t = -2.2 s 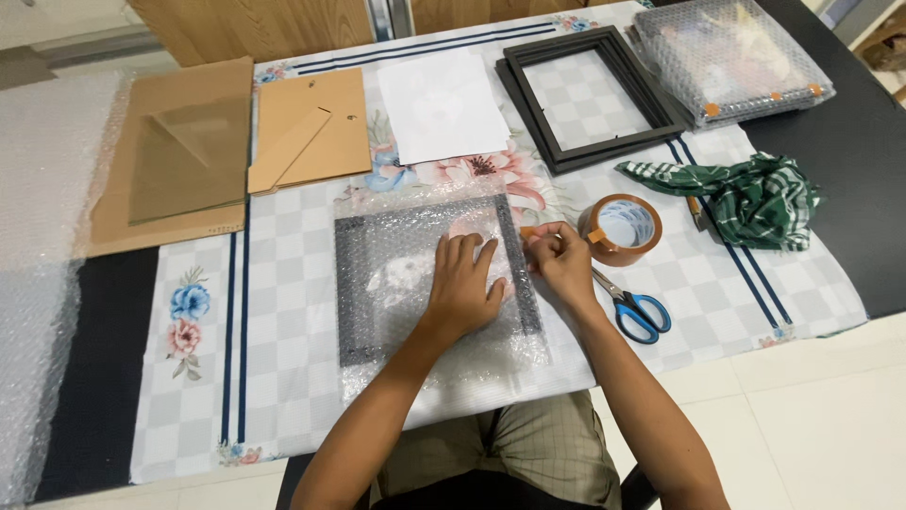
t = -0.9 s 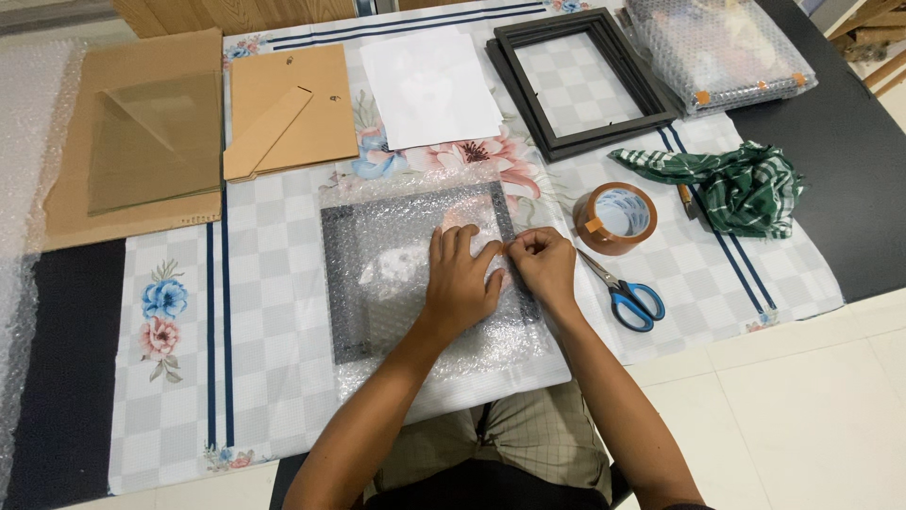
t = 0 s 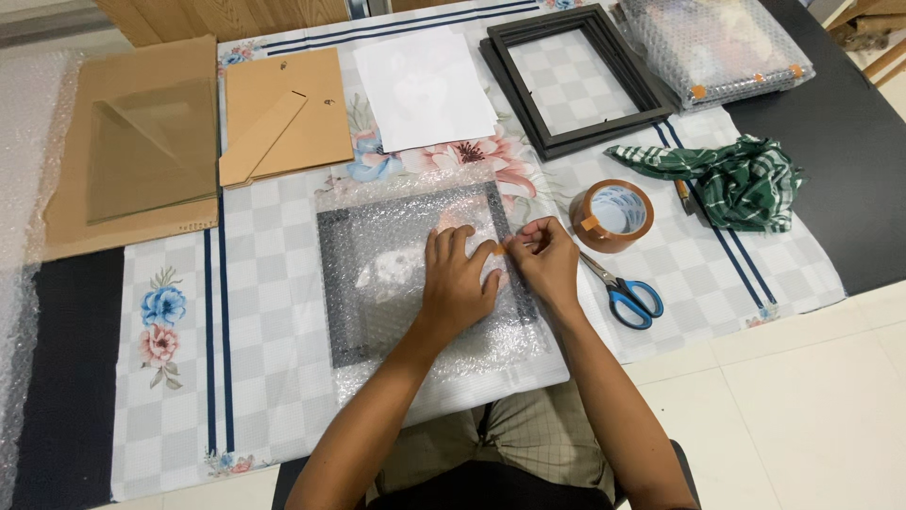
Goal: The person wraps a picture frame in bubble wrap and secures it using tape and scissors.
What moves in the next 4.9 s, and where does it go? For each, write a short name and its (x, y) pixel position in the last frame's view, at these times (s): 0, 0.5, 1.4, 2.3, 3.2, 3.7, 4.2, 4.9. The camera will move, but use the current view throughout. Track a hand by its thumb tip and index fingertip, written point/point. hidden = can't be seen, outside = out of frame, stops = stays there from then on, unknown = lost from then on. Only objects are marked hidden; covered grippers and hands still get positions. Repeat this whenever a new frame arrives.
small piece of brown tape: (589, 222) (591, 224) (595, 226) (545, 221) (507, 168) (503, 170) (491, 194) (486, 192)
left hand: (496, 272)/(493, 249) (500, 263)/(501, 248) (587, 227)/(590, 227) (533, 221)/(535, 223) (466, 237)/(449, 194) (485, 236)/(479, 201) (488, 234)/(480, 201) (486, 236)/(476, 193)
right hand: (511, 241)/(526, 234) (579, 221)/(582, 215) (611, 243)/(621, 225) (554, 226)/(556, 214) (495, 200)/(513, 170) (498, 188)/(503, 175) (496, 194)/(495, 194) (498, 189)/(496, 191)

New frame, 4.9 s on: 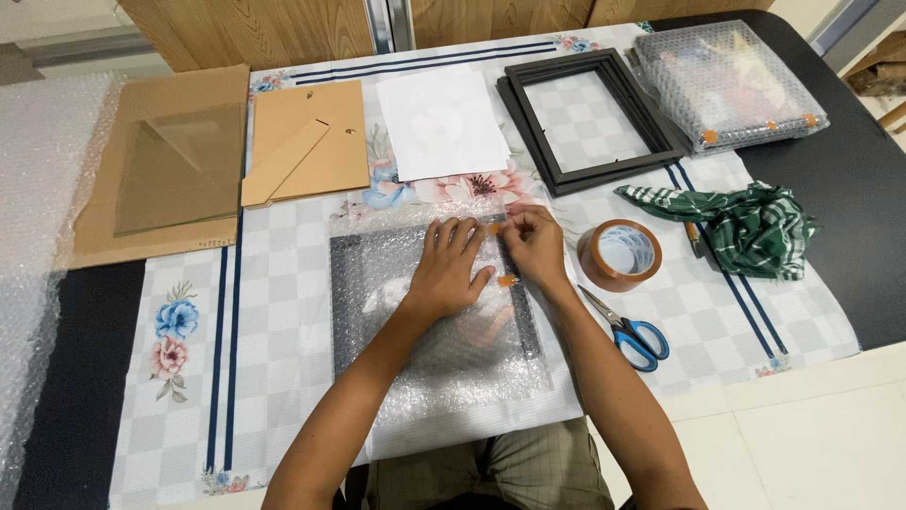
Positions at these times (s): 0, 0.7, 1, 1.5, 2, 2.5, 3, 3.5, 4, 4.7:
left hand: (492, 271)/(485, 229) (493, 272)/(485, 231) (492, 272)/(485, 230) (492, 272)/(484, 230) (492, 272)/(484, 230) (491, 272)/(484, 230) (490, 273)/(484, 232) (492, 272)/(493, 233) (492, 271)/(493, 236) (531, 253)/(535, 222)
right hand: (506, 226)/(505, 227) (497, 227)/(500, 229) (503, 234)/(501, 234) (506, 236)/(506, 237) (509, 225)/(509, 228) (509, 228)/(503, 229) (509, 228)/(504, 229) (505, 229)/(502, 230) (505, 229)/(514, 219) (617, 278)/(616, 258)

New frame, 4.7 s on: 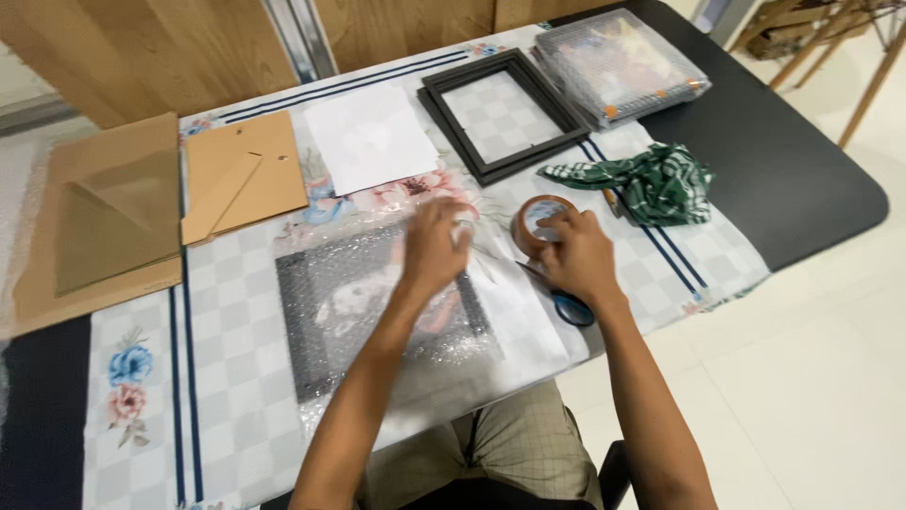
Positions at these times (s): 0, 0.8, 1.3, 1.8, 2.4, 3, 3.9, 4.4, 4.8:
brown packing tape roll: (544, 225) (541, 248) (515, 234) (415, 225) (293, 233) (312, 248) (331, 254) (333, 254) (350, 262)
left hand: (466, 238)/(464, 209) (535, 285)/(530, 223) (515, 280)/(496, 196) (427, 262)/(393, 195) (320, 262)/(254, 216) (335, 275)/(279, 229) (354, 286)/(295, 229) (357, 284)/(301, 230) (363, 299)/(327, 232)
right hand: (545, 246)/(540, 228) (541, 277)/(544, 262) (535, 264)/(552, 237) (446, 250)/(447, 231) (329, 247)/(323, 230) (344, 248)/(335, 245) (350, 250)/(354, 240) (354, 243)/(346, 243) (358, 240)/(360, 247)

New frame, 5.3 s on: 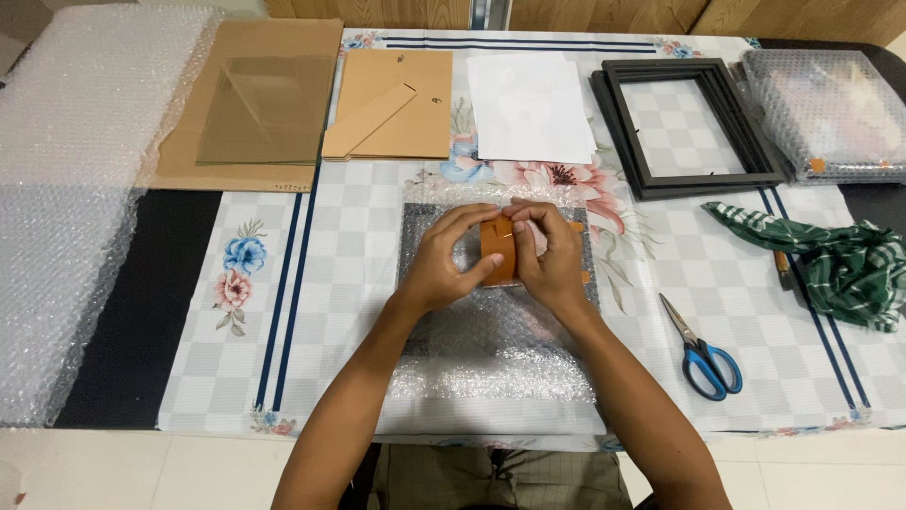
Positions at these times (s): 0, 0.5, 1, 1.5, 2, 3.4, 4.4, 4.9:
brown packing tape roll: (497, 249) (499, 247) (559, 246) (688, 289) (668, 296) (664, 299) stops
blue-handled scissors: (702, 354) (702, 354) (702, 354) (702, 354) (702, 354) (759, 329) (749, 307) (752, 306)
left hand: (503, 261)/(499, 215) (508, 257)/(501, 218) (562, 244)/(567, 202) (691, 280)/(699, 254) (692, 273)/(696, 256) (664, 290)/(693, 265) stops
right hand: (519, 218)/(516, 222) (520, 226)/(515, 232) (599, 206)/(589, 208) (740, 253)/(731, 252) (713, 259)/(705, 251) (780, 357)/(763, 340) (769, 329)/(755, 318) (773, 328)/(758, 316)

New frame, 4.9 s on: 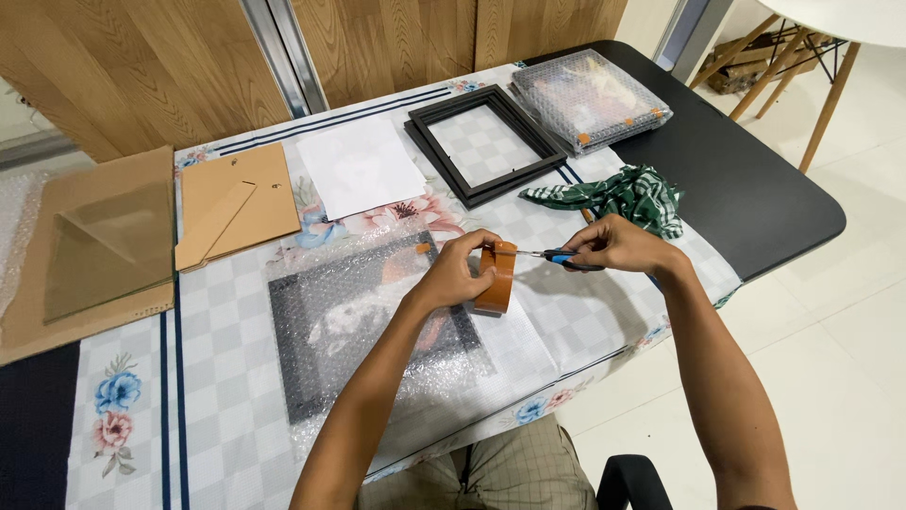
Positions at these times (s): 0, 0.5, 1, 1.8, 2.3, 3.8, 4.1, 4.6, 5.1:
brown packing tape roll: (494, 278) (493, 277) (494, 277) (494, 277) (495, 278) (516, 251) stops
blue-handled scissors: (556, 255) (554, 261) (561, 263) (556, 261) (556, 261) (478, 263) (439, 295) (428, 295) (438, 295)
left hand: (492, 271)/(503, 244) (492, 270)/(503, 243) (493, 270)/(501, 243) (493, 270)/(503, 241) (493, 272)/(503, 243) (394, 262)/(401, 260) (387, 260)/(395, 258) (393, 263)/(401, 264) (399, 265)/(405, 264)
right hand: (569, 264)/(558, 260) (566, 269)/(555, 264) (574, 272)/(565, 270) (567, 271)/(558, 267) (570, 272)/(560, 267) (473, 298)/(479, 265) (441, 305)/(434, 299) (431, 304)/(421, 296) (446, 304)/(435, 298)

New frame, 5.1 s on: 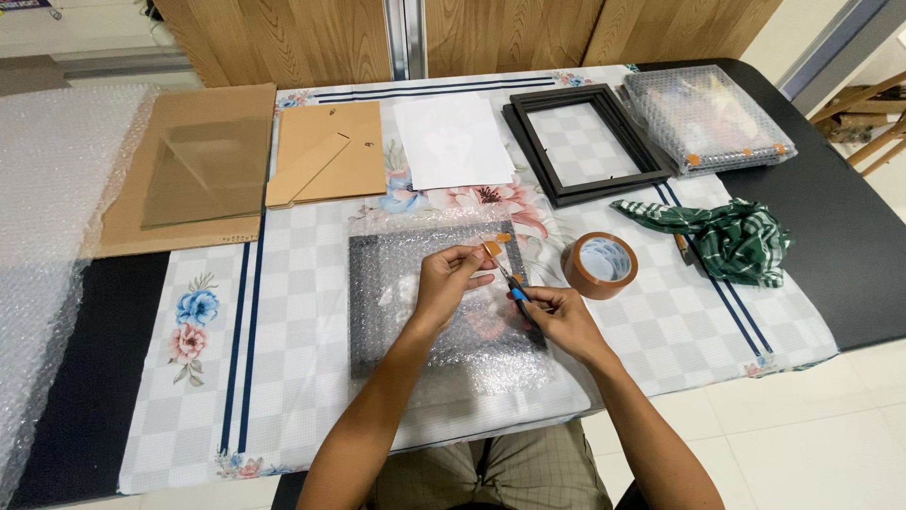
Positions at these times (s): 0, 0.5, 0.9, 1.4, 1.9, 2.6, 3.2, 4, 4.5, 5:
blue-handled scissors: (517, 292) (578, 312) (604, 331) (608, 327) (627, 334) stops
small piece of brown tape: (481, 252) (515, 254) (544, 266) (546, 283) (547, 300) (537, 306) (533, 290) (521, 325) stops
small piece of brown tape: (493, 246) (559, 264) (574, 297) (569, 301) hidden hidden hidden (571, 303) (571, 303) hidden
left hand: (483, 253)/(487, 253) (515, 262)/(518, 258) (550, 284)/(549, 268) (547, 300)/(550, 288) (537, 314)/(554, 304) (536, 317)/(536, 295) (529, 297)/(513, 267) (506, 324)/(512, 310) (517, 331)/(510, 313) (522, 335)/(515, 309)
right hand: (520, 303)/(510, 294) (577, 327)/(589, 317) (612, 351)/(619, 342) (625, 342)/(633, 338) (561, 304)/(558, 292) (551, 313)/(546, 304) (541, 305)/(541, 286) (529, 326)/(529, 330) (530, 330)/(533, 334) (531, 332)/(546, 322)

